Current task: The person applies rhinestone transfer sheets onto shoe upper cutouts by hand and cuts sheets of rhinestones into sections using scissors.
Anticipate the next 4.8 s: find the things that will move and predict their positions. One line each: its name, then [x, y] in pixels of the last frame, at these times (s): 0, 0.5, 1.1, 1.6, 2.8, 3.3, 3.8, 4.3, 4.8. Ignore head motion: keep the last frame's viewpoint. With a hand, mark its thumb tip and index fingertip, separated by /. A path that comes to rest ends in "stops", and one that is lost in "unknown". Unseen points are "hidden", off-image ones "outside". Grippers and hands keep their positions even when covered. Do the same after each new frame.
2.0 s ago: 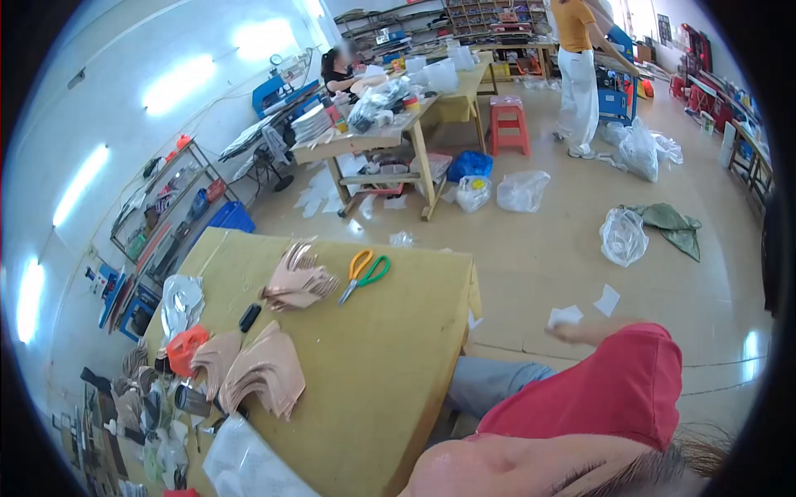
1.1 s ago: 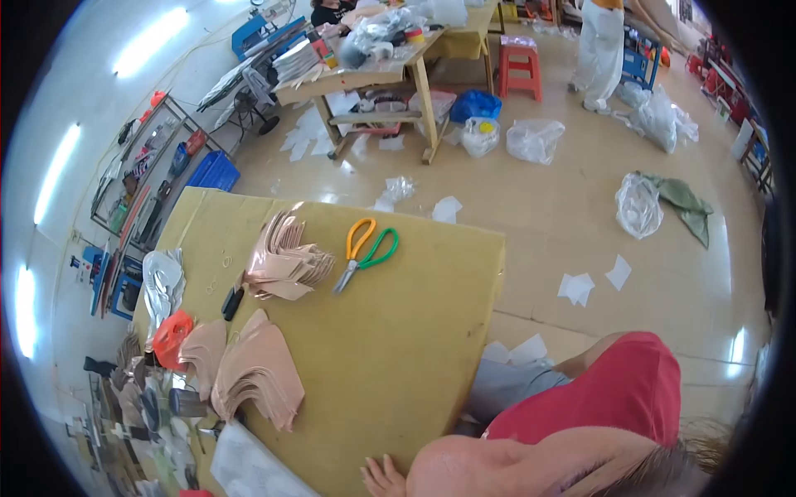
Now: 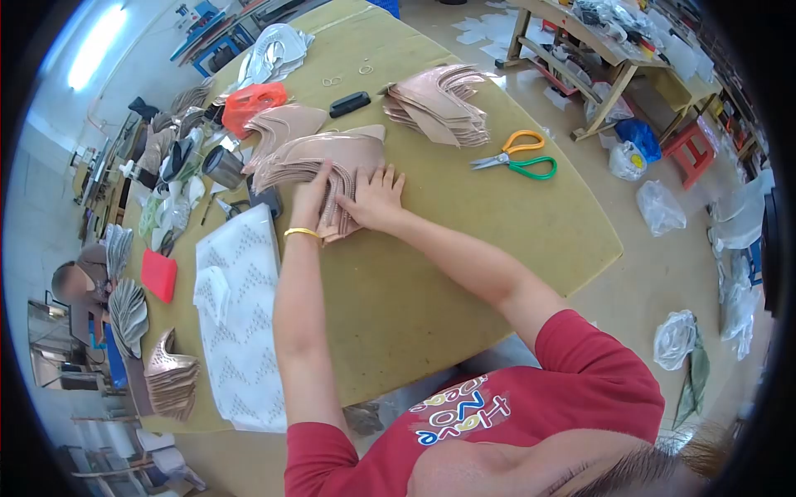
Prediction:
stack of rose-gold shoe upper cutouts: [330, 159] [332, 157] [351, 165] stops
rose-gold shoe upper cutout: hidden hidden [336, 156] [407, 344] [405, 347] [395, 301] [396, 294] stops
small rhinestone transfer sheet: hidden hidden hidden hidden hidden hidden [204, 295] [285, 319] [403, 400]
left hand: [326, 161]/[322, 179] [359, 159]/[367, 158] [291, 273]/[286, 254] [378, 344]/[366, 335] [399, 360]/[389, 348] [356, 466]/[349, 450] [224, 300]/[219, 299] [271, 313]/[267, 300] [376, 385]/[371, 378]
right hand: [339, 197]/[365, 170] [368, 174]/[350, 145] [364, 172]/[363, 135] [436, 326]/[427, 301] [438, 357]/[426, 355] [387, 260]/[384, 260] [384, 258]/[380, 251] [292, 326]/[282, 298] [397, 375]/[388, 364]

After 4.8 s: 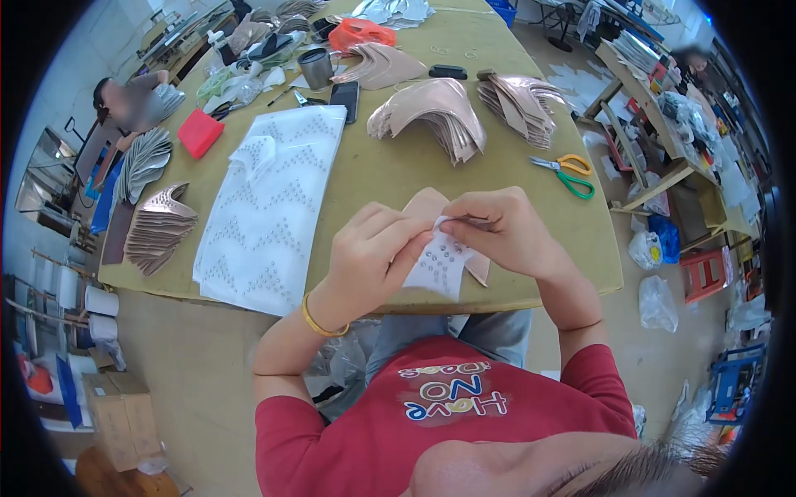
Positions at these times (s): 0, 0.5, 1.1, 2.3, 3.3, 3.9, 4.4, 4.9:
small rhinestone transfer sheet: [439, 261] [433, 269] [461, 216] [434, 227] [455, 230] [373, 194] hidden hidden
left hand: [423, 234]/[424, 224] [431, 275]/[425, 263] [386, 316]/[390, 274] [398, 229]/[397, 216] [457, 250]/[459, 233] [336, 188]/[347, 188] [334, 360]/[331, 357] [305, 301]/[323, 285]
right hand: [447, 232]/[443, 219] [454, 259]/[444, 249] [477, 204]/[485, 198] [462, 225]/[464, 193] [482, 243]/[483, 225] [482, 240]/[484, 225] [462, 243]/[471, 210] [472, 234]/[480, 190]

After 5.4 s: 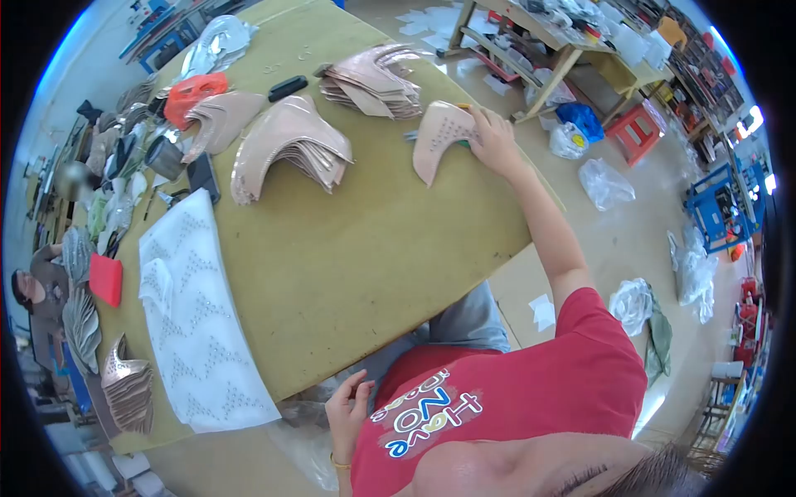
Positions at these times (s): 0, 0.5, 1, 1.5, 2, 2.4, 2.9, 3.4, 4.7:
rose-gold shoe upper cutout: hidden [285, 119] [309, 285] [324, 277] [358, 293] [308, 349] [329, 267] [324, 272] [324, 300]
left hand: [362, 384]/[362, 374] [337, 363]/[340, 352] [293, 294]/[289, 272] [322, 318]/[292, 309] [385, 331]/[348, 307] [284, 385]/[288, 381] [320, 412]/[313, 404] [253, 354]/[238, 350] [160, 286]/[161, 288]
right hand: [471, 133]/[472, 101] [311, 133]/[329, 118] [356, 289]/[346, 265] [366, 253]/[358, 251] [373, 326]/[360, 324] [358, 323]/[348, 321] [317, 233]/[317, 229] [318, 233]/[315, 226] [242, 282]/[233, 269]

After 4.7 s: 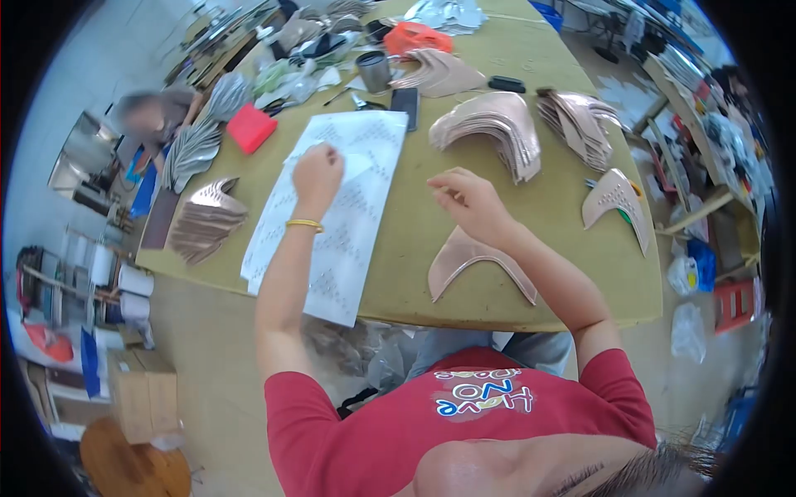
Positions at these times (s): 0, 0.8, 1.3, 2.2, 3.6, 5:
small rhinestone transfer sheet: [346, 168] [458, 241] [455, 220] [522, 190] [503, 198] [489, 242]
plain white backing sheet: hidden hidden [431, 275] [409, 238] [379, 241] [379, 241]
left hand: [336, 155]/[332, 157] [445, 213]/[458, 208] [417, 223]/[430, 213] [419, 211]/[411, 175] [471, 213]/[478, 204] [459, 241]/[459, 234]
right hand: [435, 194]/[431, 181] [485, 210]/[474, 194] [493, 189]/[483, 171] [543, 170]/[528, 148] [540, 199]/[534, 173] [517, 248]/[520, 232]

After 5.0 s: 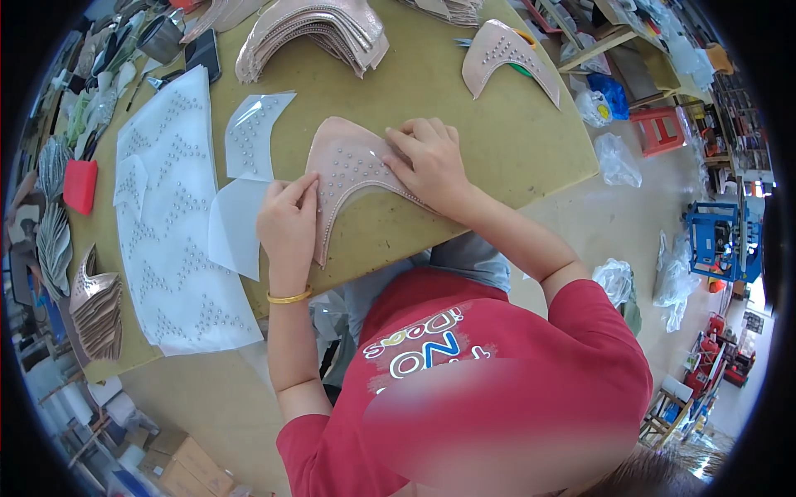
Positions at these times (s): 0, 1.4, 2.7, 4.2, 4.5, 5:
rose-gold shoe upper cutout: hidden hidden outside [458, 178] [432, 214] [403, 195]
small rhinestone transfer sheet: [353, 168] [219, 204] hidden hidden hidden hidden
left hand: [315, 185]/[312, 175] [197, 231]/[206, 226] [346, 244]/[344, 233] [396, 226]/[388, 201] [395, 264]/[384, 248] [315, 355]/[310, 352]
right hand: [392, 159]/[389, 136] [416, 166]/[406, 137] [351, 10]/[379, 14] [446, 244]/[429, 235] [451, 275]/[434, 265] [381, 144]/[371, 149]

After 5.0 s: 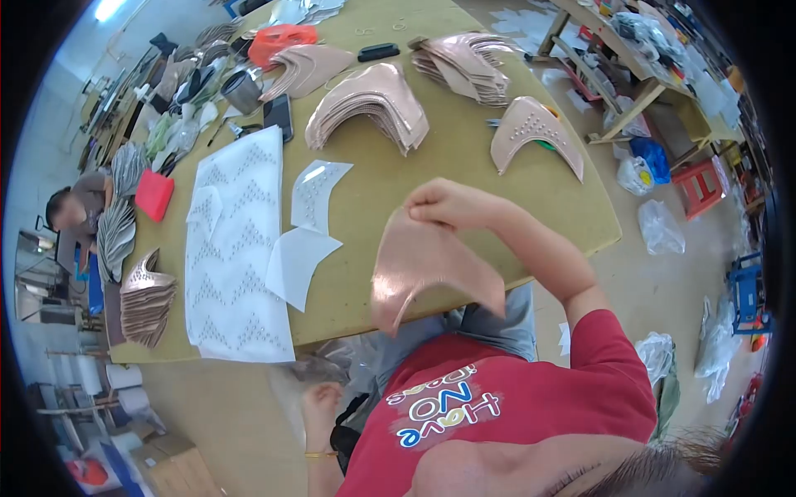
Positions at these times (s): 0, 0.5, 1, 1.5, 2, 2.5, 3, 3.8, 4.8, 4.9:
rose-gold shoe upper cutout: [425, 255] [401, 226] stops
small rhinestone transfer sheet: [315, 193] [317, 192] [328, 175] [365, 284] [380, 309] [384, 269] [390, 219] [398, 232] [429, 232] [429, 232]
left hand: [338, 389]/[335, 386] [308, 169]/[305, 163] [311, 154]/[307, 151] [337, 243]/[335, 239] [360, 270]/[358, 264] [331, 326]/[331, 319] [351, 238]/[356, 229] [364, 253]/[358, 235] [434, 270]/[436, 219] [431, 268]/[435, 225]
right hand: [412, 213]/[406, 216] [395, 193]/[385, 188] [374, 189]/[376, 169] [382, 280]/[392, 264] [369, 283]/[386, 265] [452, 213]/[461, 209] [432, 192]/[429, 176] [426, 219]/[414, 192] [445, 220]/[438, 196] [445, 224]/[438, 200]

